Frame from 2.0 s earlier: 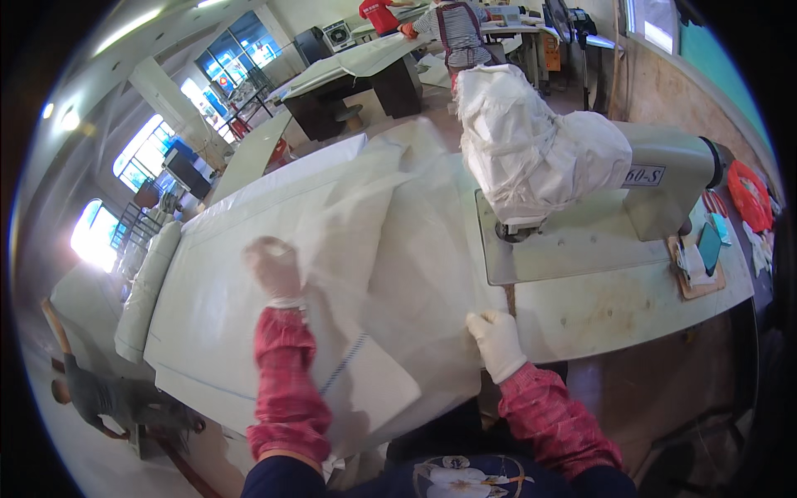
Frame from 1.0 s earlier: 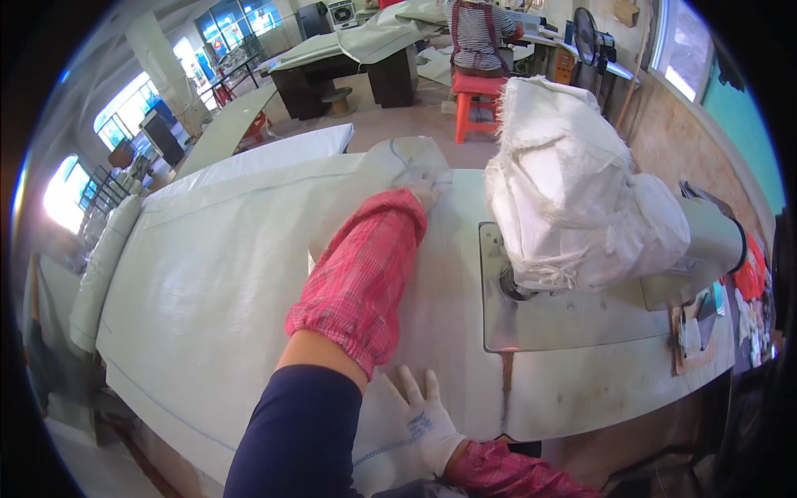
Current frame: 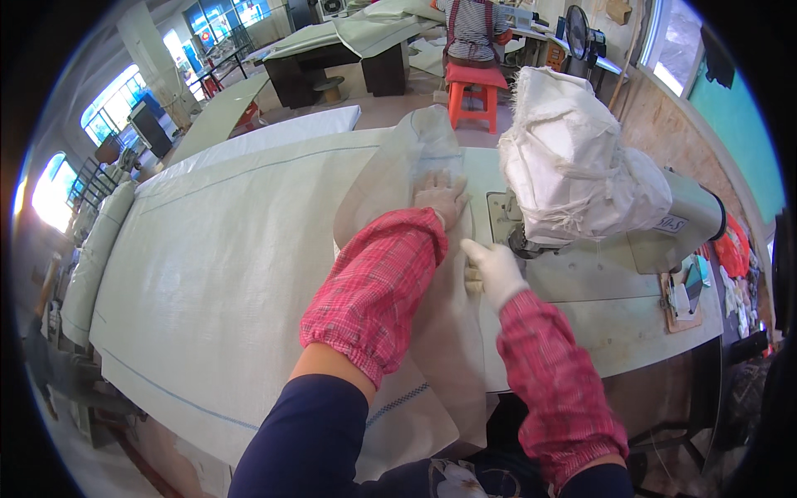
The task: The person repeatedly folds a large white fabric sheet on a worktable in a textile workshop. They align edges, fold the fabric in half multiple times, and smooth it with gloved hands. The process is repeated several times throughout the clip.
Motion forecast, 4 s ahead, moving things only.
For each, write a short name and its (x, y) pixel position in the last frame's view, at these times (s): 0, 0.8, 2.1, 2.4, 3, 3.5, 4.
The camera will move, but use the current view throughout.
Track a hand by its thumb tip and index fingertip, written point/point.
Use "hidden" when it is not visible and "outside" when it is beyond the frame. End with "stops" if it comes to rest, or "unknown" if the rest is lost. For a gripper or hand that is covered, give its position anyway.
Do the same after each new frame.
white woven sack with blue stripes: (280, 280) (282, 266) (325, 313) (406, 423) (387, 301) (362, 307) (364, 305)
left hand: (467, 196)/(463, 177) (459, 196)/(458, 196) (362, 261)/(376, 263) outside (298, 439)/(263, 411) (463, 415)/(490, 376) (473, 417)/(499, 402)
right hand: (467, 242)/(467, 257) (473, 386)/(482, 343) (496, 277)/(481, 251) outside/(415, 494) outside/(419, 488) (556, 451)/(538, 446) (509, 426)/(523, 399)

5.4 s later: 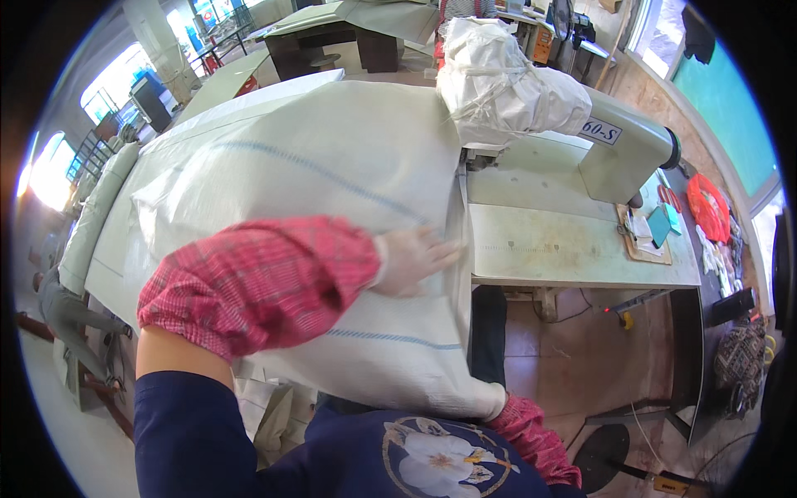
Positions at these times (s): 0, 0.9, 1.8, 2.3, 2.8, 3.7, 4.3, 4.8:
white woven sack with blue stripes: (324, 205) (320, 224) (319, 232) (342, 237) (329, 207) (323, 212) (323, 163) (345, 117)
left hand: (424, 287)/(461, 249) (425, 315)/(449, 320) (432, 333)/(460, 316) (368, 197)/(371, 190) (451, 447)/(440, 434) (439, 298)/(458, 278) (399, 194)/(417, 192) (324, 138)/(315, 142)
right hand: (415, 402)/(400, 385) (458, 337)/(473, 305) (461, 336)/(481, 302) (455, 317)/(469, 281) (422, 204)/(429, 195) (465, 297)/(471, 292) (460, 316)/(472, 275) (459, 185)/(462, 178)

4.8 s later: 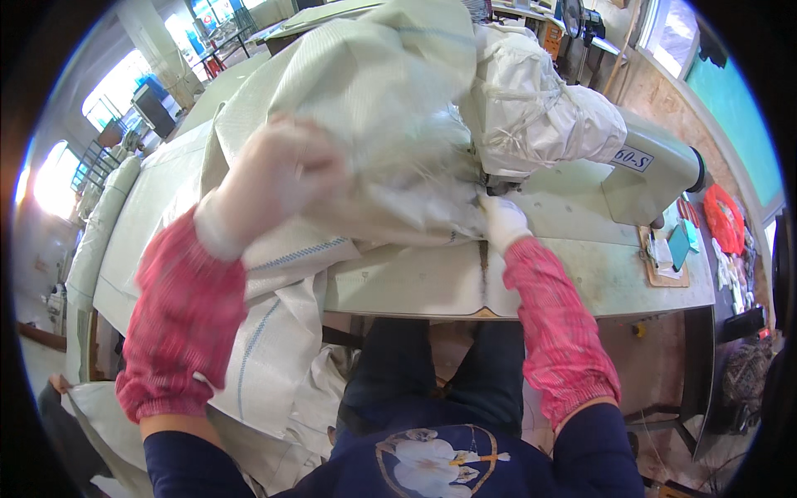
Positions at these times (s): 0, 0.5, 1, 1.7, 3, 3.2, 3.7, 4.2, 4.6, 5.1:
white woven sack with blue stripes: (355, 143) (392, 217) (370, 209) (327, 237) (350, 211) (353, 207) (358, 205) (350, 160) (385, 201) (354, 176)
left hand: (334, 183)/(323, 188) (496, 439)/(489, 429) (412, 394)/(428, 374) (395, 290)/(402, 266) (425, 310)/(447, 286) (437, 320)/(465, 303) (449, 344)/(457, 338) (412, 229)/(403, 217) (467, 373)/(470, 359) (440, 251)/(439, 212)
right hand: (480, 210)/(482, 200) (491, 358)/(481, 333) (417, 366)/(415, 364) (461, 385)/(463, 381) (466, 318)/(482, 288) (485, 317)/(497, 290) (471, 333)/(485, 293) (480, 245)/(478, 225) (468, 327)/(466, 309) (482, 253)/(481, 242)

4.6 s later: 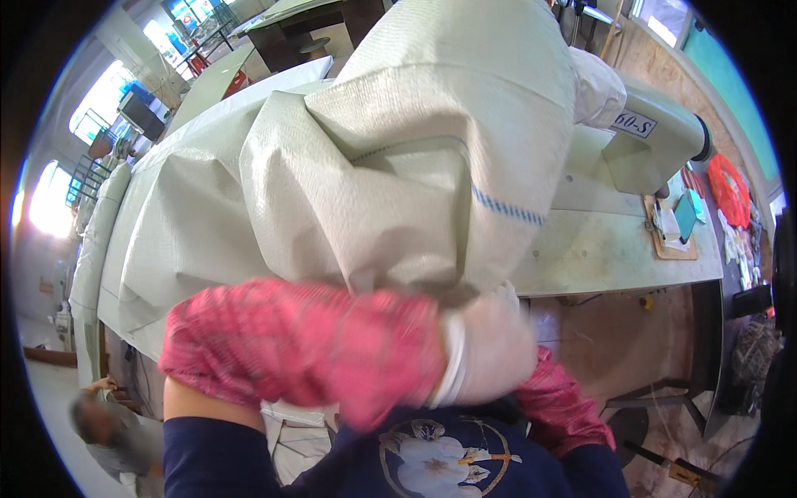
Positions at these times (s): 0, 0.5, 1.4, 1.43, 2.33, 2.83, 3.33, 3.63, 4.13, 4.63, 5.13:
white woven sack with blue stripes: (367, 181) (335, 158) (340, 170) (340, 172) (334, 155) (305, 131) (154, 166) (101, 403) hidden hidden hidden
white woven sack with blue stripes: (135, 218) (135, 218) (135, 218) (135, 218) (135, 218) (135, 218) (135, 218) (135, 218) (192, 213) (216, 208) (242, 167)
left hand: (467, 357)/(470, 342) (434, 228)/(431, 188) (438, 223)/(444, 207) (440, 222)/(447, 204) (475, 279)/(491, 254) (366, 194)/(364, 181) (134, 295)/(125, 300) (221, 338)/(208, 339) (263, 227)/(265, 232) (350, 199)/(353, 192) (275, 172)/(276, 170)
right hand: (468, 307)/(465, 288) (477, 229)/(476, 216) (470, 202)/(471, 187) (468, 204)/(470, 190) (487, 270)/(475, 237) (478, 205)/(472, 186) (506, 231)/(501, 212) (496, 234)/(491, 212) (495, 248)/(490, 229) (475, 239)/(475, 206) (427, 221)/(421, 231)

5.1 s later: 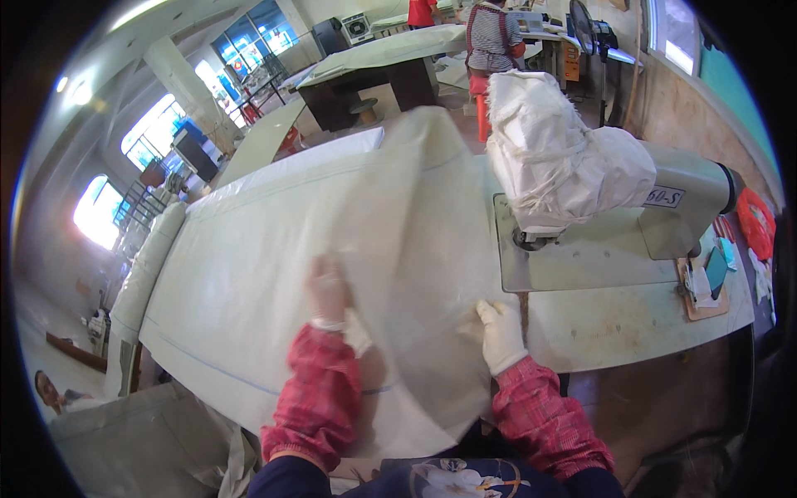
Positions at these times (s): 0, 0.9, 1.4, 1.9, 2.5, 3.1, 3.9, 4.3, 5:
white woven sack with blue stripes: (318, 268) (319, 270) (316, 266) (320, 266) (348, 274) (379, 270) outside (390, 321) (380, 328)
left hand: (337, 253)/(338, 251) (479, 203)/(469, 185) (483, 200)/(470, 197) (474, 211)/(472, 211) (510, 244)/(509, 241) (437, 233)/(436, 226) (460, 482)/(453, 435) (387, 459)/(397, 437) (489, 409)/(517, 378)
right hand: (476, 304)/(470, 312) (499, 337)/(500, 340) (470, 296)/(487, 277) (472, 371)/(487, 322) (501, 422)/(523, 375) (518, 268)/(530, 255) (597, 354)/(597, 324) (431, 484)/(435, 473) (519, 398)/(520, 385)

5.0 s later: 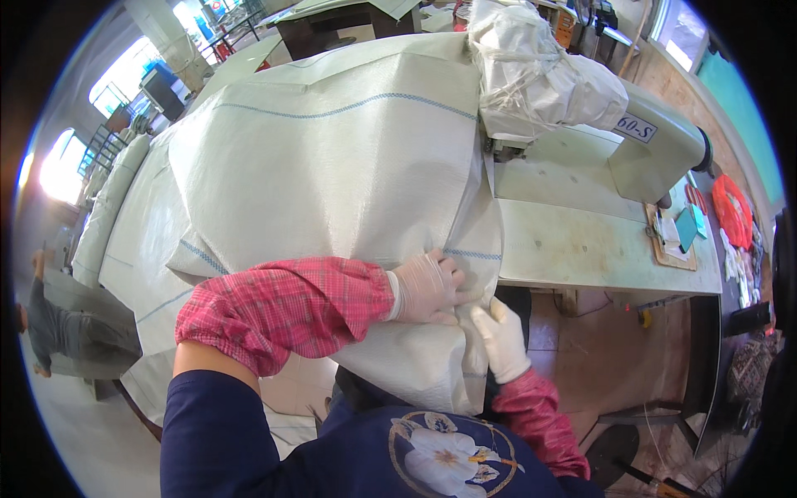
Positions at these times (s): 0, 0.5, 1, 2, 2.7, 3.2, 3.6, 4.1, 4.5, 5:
white woven sack with blue stripes: (336, 205) (339, 190) (333, 112) (335, 198) (334, 216) (349, 191) (303, 207) (340, 208) (328, 209) (336, 215)
left hand: (448, 320)/(478, 288) (437, 286)/(466, 269) (354, 193)/(357, 188) (471, 283)/(469, 239) (459, 327)/(483, 301) (362, 164)/(362, 150) (489, 403)/(518, 368) (440, 297)/(460, 262) (447, 293)/(467, 260) (453, 324)/(480, 299)
right hand: (481, 309)/(482, 297) (470, 345)/(487, 305) (479, 187)/(482, 172) (492, 299)/(483, 300) (488, 330)/(505, 296) (483, 259)/(499, 228) (444, 218)/(446, 202) (439, 404)/(421, 385) (500, 287)/(477, 302) (483, 315)/(504, 288)

